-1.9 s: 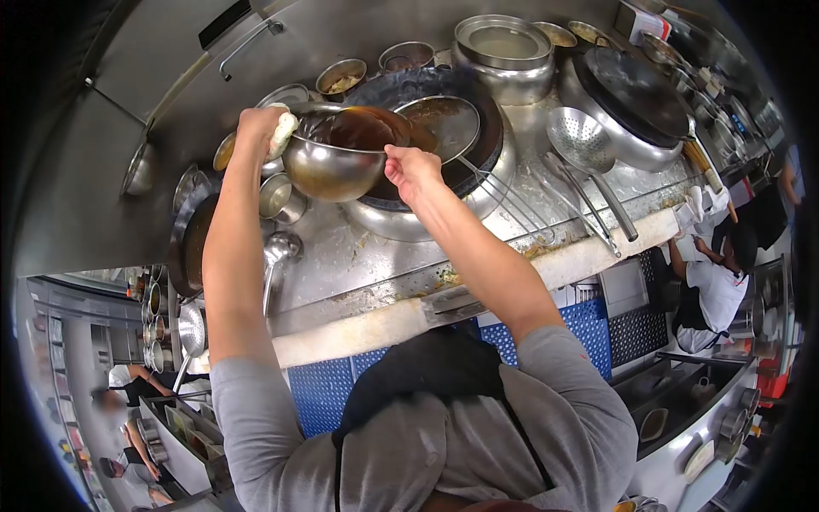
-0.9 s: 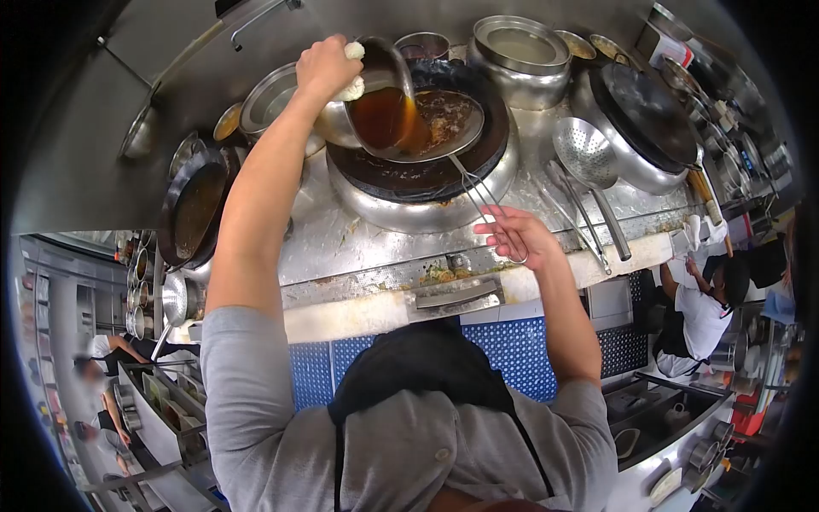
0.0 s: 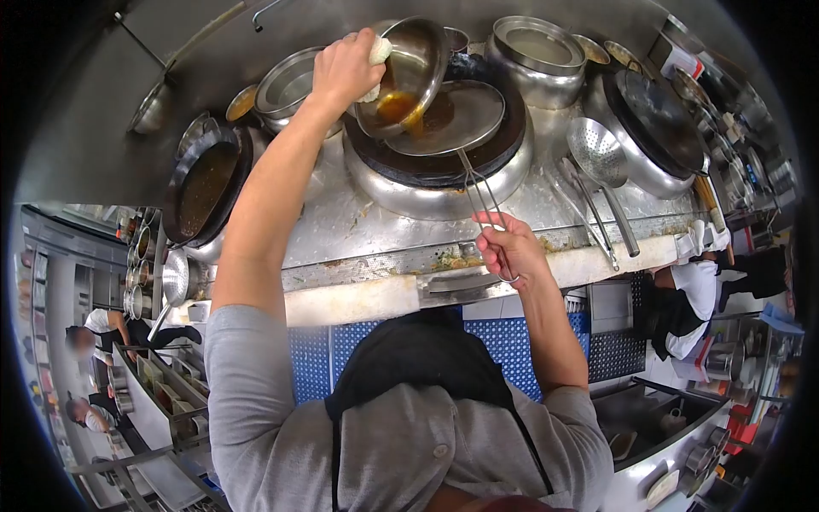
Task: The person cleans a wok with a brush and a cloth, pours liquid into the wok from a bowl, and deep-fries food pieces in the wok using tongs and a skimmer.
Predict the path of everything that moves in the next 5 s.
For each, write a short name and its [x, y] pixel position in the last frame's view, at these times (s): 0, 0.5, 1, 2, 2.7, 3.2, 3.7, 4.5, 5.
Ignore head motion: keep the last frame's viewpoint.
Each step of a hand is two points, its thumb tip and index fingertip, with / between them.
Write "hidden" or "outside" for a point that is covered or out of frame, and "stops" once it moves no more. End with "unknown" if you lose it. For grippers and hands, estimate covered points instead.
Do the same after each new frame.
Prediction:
large steel mixing bowl: [397, 77] [305, 124] [312, 221] [315, 210] [310, 220] [320, 222] [310, 208] [339, 247] [335, 245]
white cloth: [375, 64] [253, 152] [272, 253] [263, 231] [255, 237] [270, 241] [293, 261] hidden hidden
mesh skimmer with wire handle: [450, 118] [418, 117] [335, 21] [401, 61] [394, 114] [427, 136] [447, 141] [425, 116] [415, 109]
left hand: [377, 61]/[367, 41] [248, 141]/[245, 143] [269, 243]/[266, 240] [264, 224]/[262, 217] [261, 228]/[257, 222] [274, 235]/[270, 228] [290, 265]/[289, 254] [315, 313]/[318, 310] [307, 311]/[310, 308]
right hand: [485, 230]/[477, 219] [467, 224]/[459, 213] [398, 61]/[402, 57] [422, 230]/[432, 208] [395, 291]/[407, 270] [428, 297]/[438, 276] [452, 295]/[457, 274] [422, 293]/[430, 273] [411, 291]/[422, 272]

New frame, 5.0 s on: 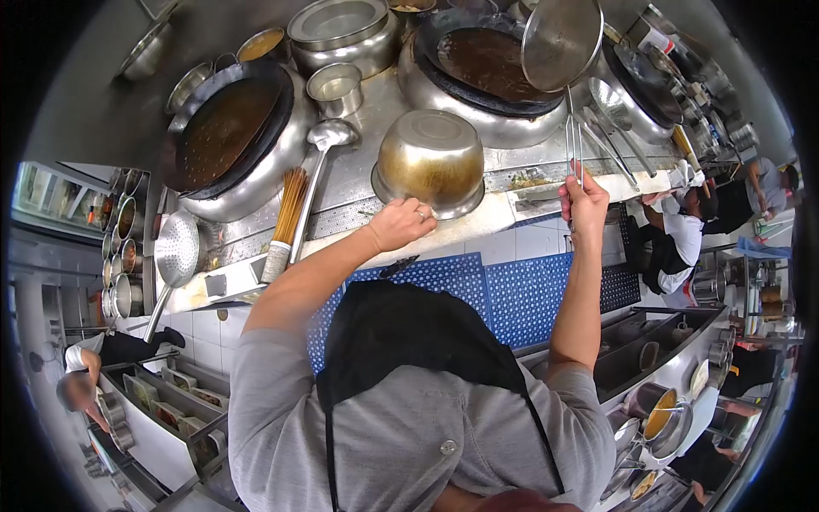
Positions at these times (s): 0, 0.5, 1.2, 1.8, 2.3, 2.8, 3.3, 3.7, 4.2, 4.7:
large steel mixing bowl: [430, 163] [428, 159] [426, 160] [406, 128] [388, 117] stops
white cloth: hidden hidden hidden [364, 145] [350, 143] [296, 204] [253, 282] [256, 302] [325, 226] [287, 249]
mesh skimmer with wire handle: [562, 42] [556, 37] [554, 36] [556, 36] [456, 59] [386, 99] outside outside [381, 98] [382, 103]
left hand: [422, 227]/[425, 224] [420, 223]/[422, 217] [417, 223]/[420, 220] [370, 136]/[358, 129] [349, 129]/[337, 131] [276, 188]/[285, 187] [228, 277]/[237, 263] [252, 292]/[251, 287] [321, 212]/[326, 207] [275, 240]/[282, 232]
right hand: [569, 176]/[568, 162] [561, 169]/[560, 157] [559, 170]/[560, 158] [561, 170]/[561, 158] [506, 205]/[497, 190] [457, 217]/[443, 217] [465, 14]/[462, 12] [435, 22]/[435, 16] [450, 221]/[438, 218] [496, 303]/[504, 298]

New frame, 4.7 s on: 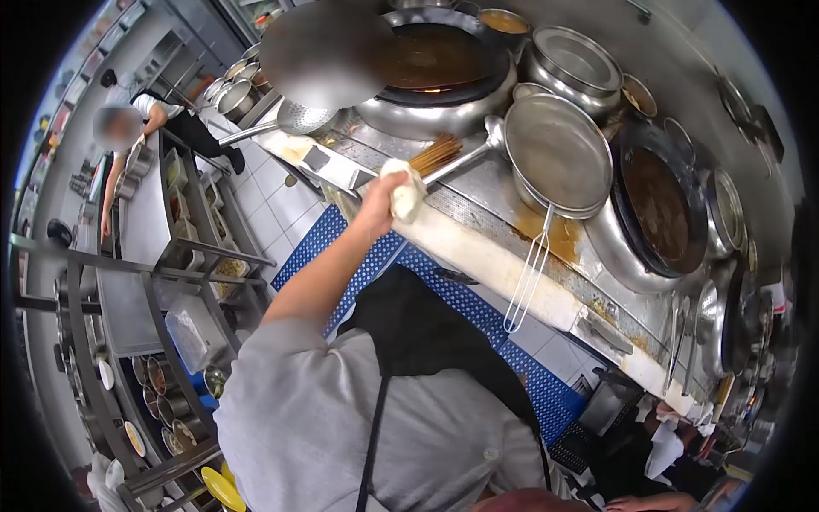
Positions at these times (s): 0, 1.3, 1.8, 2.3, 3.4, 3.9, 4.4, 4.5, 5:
white cloth: [404, 189] [332, 170] stops
left hand: [403, 175]/[411, 174] [364, 80]/[363, 72] [375, 82]/[374, 73] [357, 249]/[370, 243] [441, 298]/[444, 292] [444, 336]/[448, 335] [423, 339]/[429, 338] [427, 332]/[433, 329] [444, 304]/[450, 302]
right hand: [493, 373]/[502, 375] [426, 371]/[429, 371] [445, 332]/[443, 332] [429, 342]/[428, 345] [455, 463]/[453, 464] [388, 481]/[391, 486] [374, 496]/[383, 510] [407, 490]/[411, 500] [459, 459]/[455, 462]

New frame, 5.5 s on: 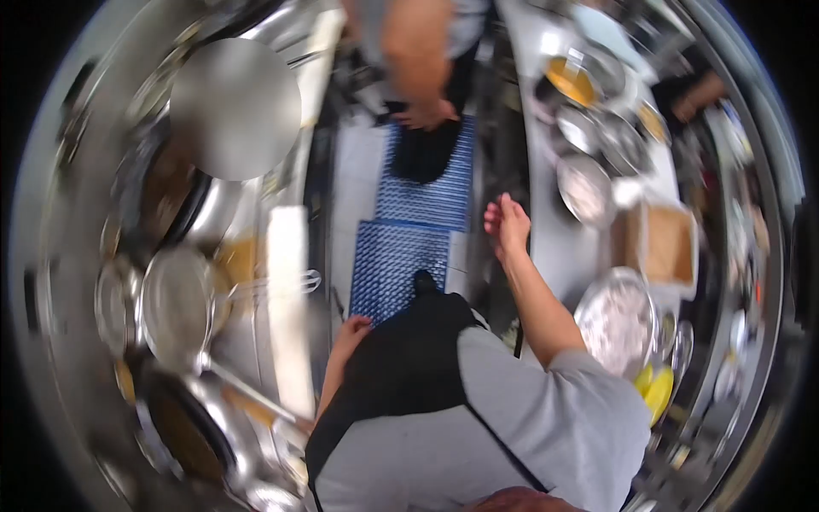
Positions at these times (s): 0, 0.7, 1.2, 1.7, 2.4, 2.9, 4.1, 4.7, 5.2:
small steel bowl of floured food: [585, 189] [453, 214] [227, 246] [199, 316] [172, 312] [166, 319] [160, 272] [159, 288] [146, 273]
long metal tongs: [276, 74] [276, 74] [276, 74] [267, 80] [205, 191] [163, 244] [145, 162] [143, 223] [139, 201]
left hand: [368, 327]/[368, 322] [342, 289]/[348, 270] [231, 294]/[229, 290] [226, 356]/[222, 354] [197, 332]/[199, 340] [194, 332]/[201, 340] [178, 286]/[180, 295] [182, 300]/[186, 310] [166, 287]/[169, 297]
right hand: [506, 195]/[498, 201] [480, 241]/[480, 233] [257, 142]/[267, 152] [283, 77]/[285, 70] [244, 173]/[229, 160] [171, 215]/[153, 212] [157, 143]/[154, 133] [149, 192]/[131, 191] [149, 168]/[131, 166]

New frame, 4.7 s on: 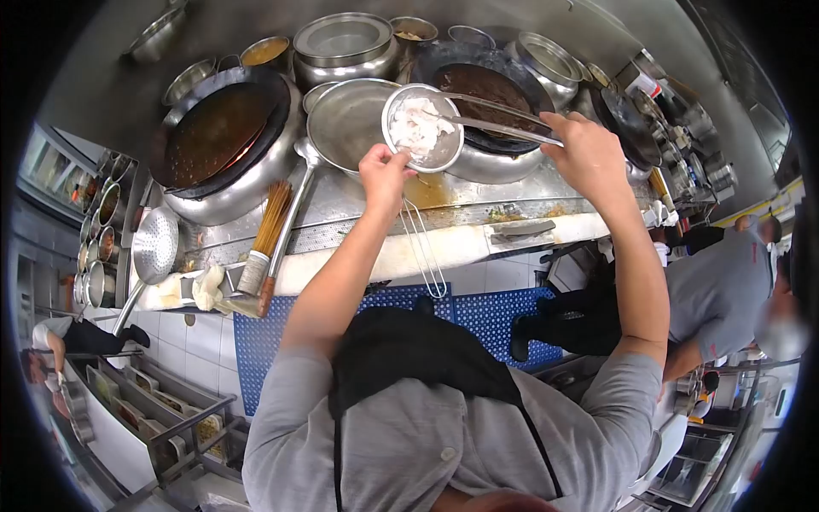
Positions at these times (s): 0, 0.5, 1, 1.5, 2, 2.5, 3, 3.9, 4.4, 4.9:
small steel bowl of floured food: [422, 128] [434, 110] [443, 127] [434, 119] [443, 122] [450, 132] [443, 113] [443, 127] [428, 110] [448, 136]
long metal tongs: [499, 118] [518, 108] [518, 102] [517, 110] [537, 94] [538, 92] [519, 115] [502, 69] [511, 105] [522, 97]
left hand: [406, 153]/[398, 161] [417, 131]/[408, 137] [423, 143]/[419, 144] [419, 142]/[411, 148] [427, 138]/[419, 141] [431, 147]/[426, 148] [427, 139]/[417, 147] [425, 145]/[421, 146] [415, 132]/[407, 140] [428, 154]/[423, 153]
right hand: [550, 146]/[548, 121] [565, 139]/[566, 116] [540, 121]/[549, 118] [557, 136]/[559, 118] [577, 133]/[583, 119] [549, 119]/[561, 122] [563, 143]/[571, 134] [529, 94]/[542, 93] [554, 128]/[565, 121] [539, 114]/[550, 114]

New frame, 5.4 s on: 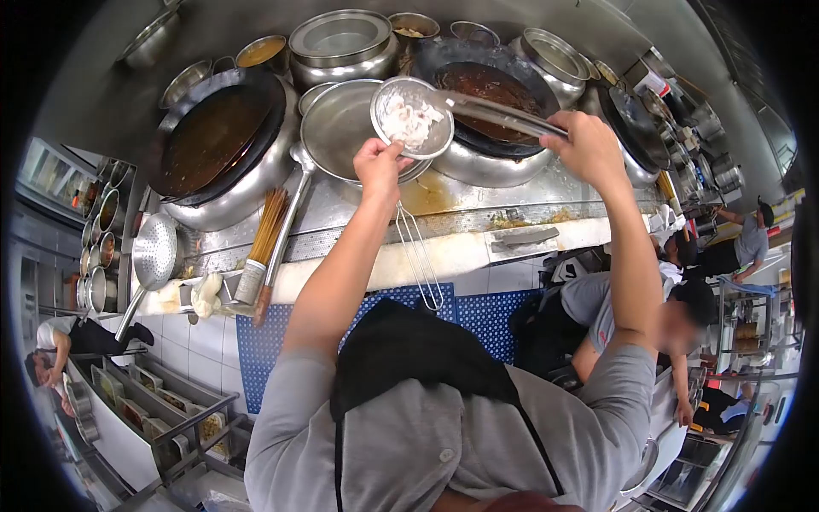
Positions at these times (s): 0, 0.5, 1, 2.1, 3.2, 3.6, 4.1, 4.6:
small steel bowl of floured food: [412, 118] [420, 122] [440, 136] [422, 119] [428, 137] [414, 128] [417, 122] [437, 118]
long metal tongs: [504, 115] [507, 114] [528, 112] [496, 128] [506, 112] [501, 101] [495, 119] [513, 105]
left hand: [399, 141]/[393, 148] [407, 144]/[397, 154] [424, 154]/[416, 158] [409, 147]/[400, 158] [411, 152]/[404, 156] [400, 149]/[392, 156] [399, 141]/[390, 148] [418, 135]/[408, 140]
right hand: [547, 141]/[558, 129] [557, 142]/[566, 130] [551, 131]/[564, 131] [551, 155]/[562, 149] [529, 130]/[543, 129] [543, 130]/[554, 119] [548, 144]/[558, 136] [561, 134]/[570, 124]

